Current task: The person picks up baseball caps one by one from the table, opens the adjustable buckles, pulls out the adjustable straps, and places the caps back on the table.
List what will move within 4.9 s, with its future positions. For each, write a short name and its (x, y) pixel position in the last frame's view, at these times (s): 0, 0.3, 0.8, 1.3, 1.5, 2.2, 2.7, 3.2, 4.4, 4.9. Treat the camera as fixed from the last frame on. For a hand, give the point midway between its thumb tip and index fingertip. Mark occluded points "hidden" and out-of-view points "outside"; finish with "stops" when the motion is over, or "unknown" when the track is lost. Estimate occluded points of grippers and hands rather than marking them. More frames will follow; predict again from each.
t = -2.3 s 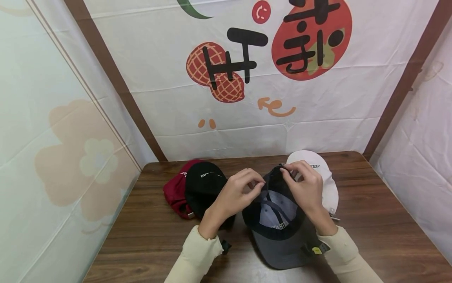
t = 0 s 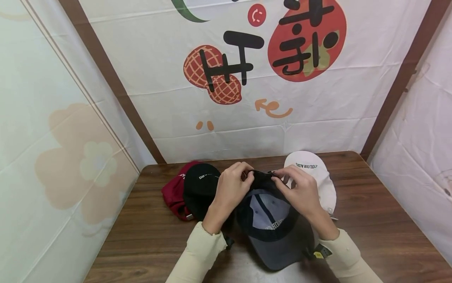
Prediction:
navy blue baseball cap: (270, 218) (266, 214) (258, 205) (254, 197) (253, 196) (254, 182) (257, 172) (256, 166) stops
left hand: (243, 171) (238, 167) (231, 161) (227, 154) (226, 154) (227, 151) (230, 150) (236, 150) (247, 166) (251, 174)
right hand: (265, 176) (264, 178) (265, 181) (266, 184) (267, 187) (269, 178) (271, 169) (272, 163) (272, 165) (274, 166)

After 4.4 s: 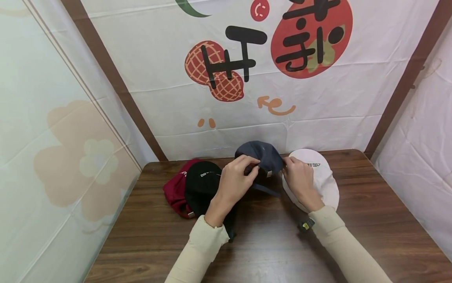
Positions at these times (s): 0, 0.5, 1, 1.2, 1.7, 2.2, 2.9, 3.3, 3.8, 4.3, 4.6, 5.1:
navy blue baseball cap: (259, 163) (261, 165) (262, 170) (263, 171) (262, 175) (262, 176) stops
left hand: (249, 165) (253, 173) (256, 179) (257, 182) (260, 196) (260, 197) (255, 196) (252, 191) (246, 186) (238, 183) (232, 181) (221, 181)
right hand: (274, 163) (276, 164) (278, 164) (277, 165) (272, 168) (274, 169) (276, 171) (272, 170) (264, 172) (258, 177) (253, 179) (242, 185)

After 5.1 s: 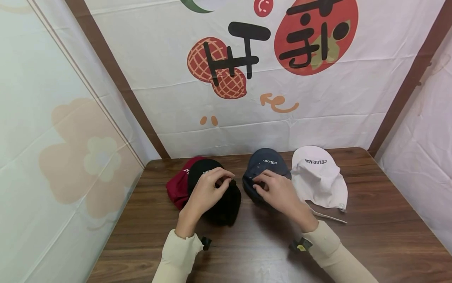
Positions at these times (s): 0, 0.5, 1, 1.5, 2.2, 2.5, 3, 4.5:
black baseball cap: (215, 193) (215, 193) (215, 193) (215, 193) (218, 189) (219, 190) (224, 194) (238, 194)
left hand: (223, 179) (214, 183) (207, 187) (206, 192) (205, 191) (204, 189) (204, 178) (206, 167)
right hand: (245, 183) (237, 188) (231, 191) (226, 194) (226, 192) (226, 192) (229, 186) unknown

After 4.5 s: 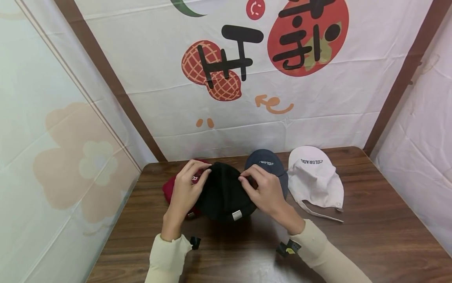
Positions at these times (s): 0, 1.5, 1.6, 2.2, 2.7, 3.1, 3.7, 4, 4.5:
black baseball cap: (225, 193) (233, 183) (234, 183) (235, 180) (237, 177) (236, 178) (236, 189) (243, 207) (247, 208)
left hand: (202, 169) (219, 198) (220, 199) (221, 195) (218, 184) (215, 178) (214, 171) (216, 173) (222, 177)

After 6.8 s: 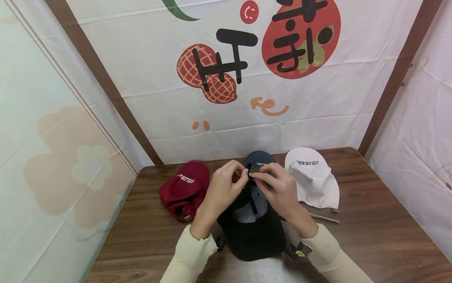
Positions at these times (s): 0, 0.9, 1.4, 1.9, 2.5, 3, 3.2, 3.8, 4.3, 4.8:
black baseball cap: (250, 219) (251, 226) (252, 227) (253, 226) (252, 227) stops
left hand: (237, 173) (235, 173) (235, 173) (235, 173) (227, 167) (230, 168) (231, 168) (236, 177) stops

